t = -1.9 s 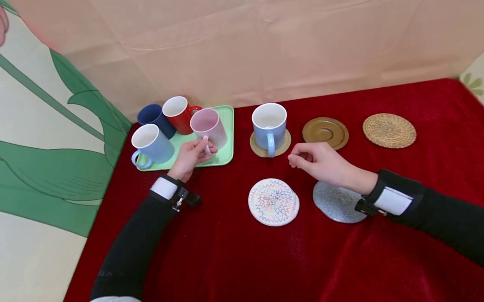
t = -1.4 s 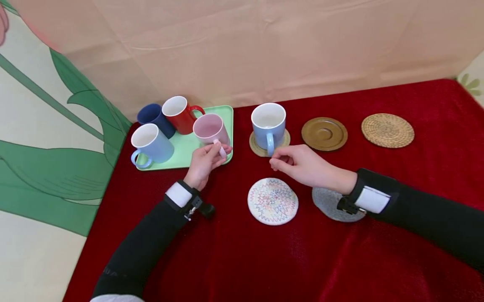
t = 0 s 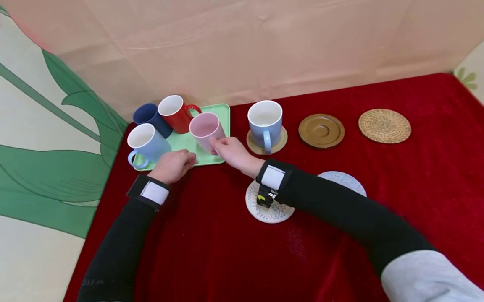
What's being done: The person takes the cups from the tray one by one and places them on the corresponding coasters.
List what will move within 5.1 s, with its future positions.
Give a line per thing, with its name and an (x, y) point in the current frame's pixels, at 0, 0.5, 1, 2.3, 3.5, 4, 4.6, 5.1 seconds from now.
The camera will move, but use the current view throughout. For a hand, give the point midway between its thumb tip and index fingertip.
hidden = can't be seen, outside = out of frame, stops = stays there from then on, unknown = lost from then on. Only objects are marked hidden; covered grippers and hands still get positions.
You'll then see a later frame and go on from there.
pink mug: (208, 133) (207, 132) (208, 133) (278, 132) (331, 112) (328, 114) stops
right hand: (224, 145) (222, 148) (228, 142) (322, 138) (352, 121) (345, 124) (341, 131) (340, 132)

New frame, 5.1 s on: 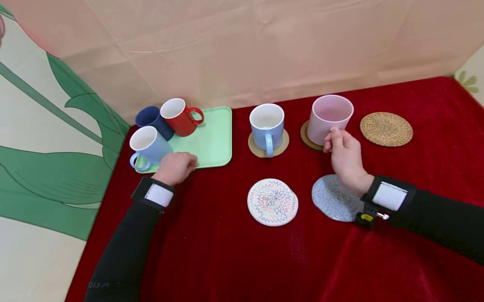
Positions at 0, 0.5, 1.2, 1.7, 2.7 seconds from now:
left hand: (207, 168) (207, 168) (207, 168) (207, 168) (211, 107)
right hand: (342, 135) (341, 135) (350, 132) (373, 135) (376, 140)

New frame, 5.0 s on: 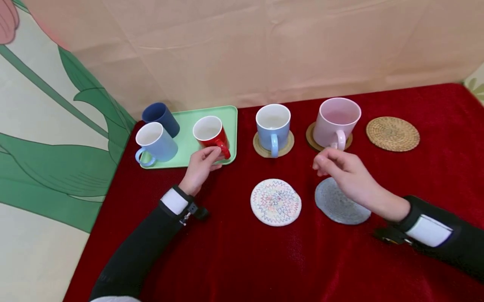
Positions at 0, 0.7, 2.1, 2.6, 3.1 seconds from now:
left hand: (234, 151) (210, 165) stops
right hand: (327, 164) (242, 147) (235, 143) (245, 139) unknown

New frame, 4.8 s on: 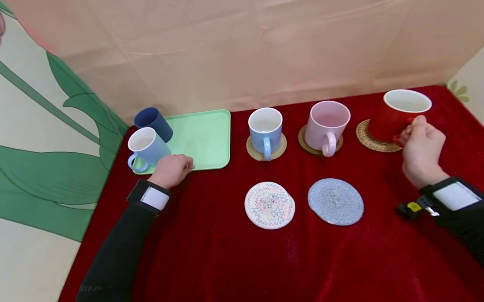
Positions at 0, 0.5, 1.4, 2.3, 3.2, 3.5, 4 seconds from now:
right hand: (424, 124) (423, 130) (419, 130) (389, 148) (359, 169) stops

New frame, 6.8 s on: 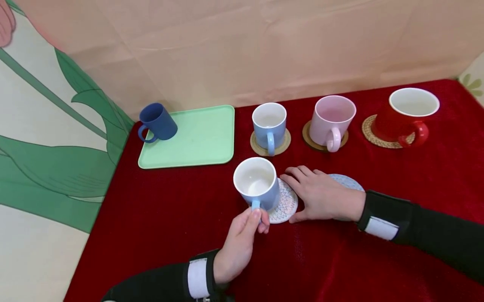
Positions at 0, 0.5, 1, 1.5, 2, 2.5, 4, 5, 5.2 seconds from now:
light blue mug: (257, 184) (262, 186) (271, 188) (272, 191) stops
dark blue mug: (158, 122) (158, 122) (158, 122) (158, 122) (158, 122) (158, 122) (159, 122) (167, 128) (174, 129)
left hand: (277, 217) (284, 220) (293, 223) (294, 226) (295, 227) (297, 226) (150, 124) (189, 134) (198, 135)

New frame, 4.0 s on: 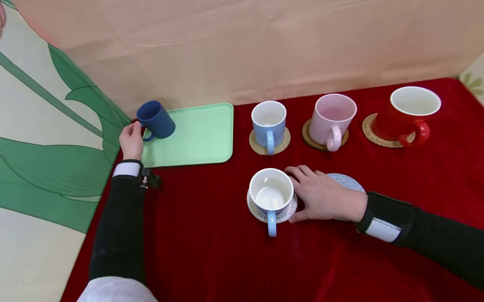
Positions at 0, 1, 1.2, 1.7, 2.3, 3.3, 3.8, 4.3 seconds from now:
dark blue mug: (156, 120) (164, 127) (172, 127) (196, 127) (203, 129) (208, 132) stops
left hand: (147, 122) (187, 133) (196, 134) (219, 137) (228, 139) (208, 158) stops

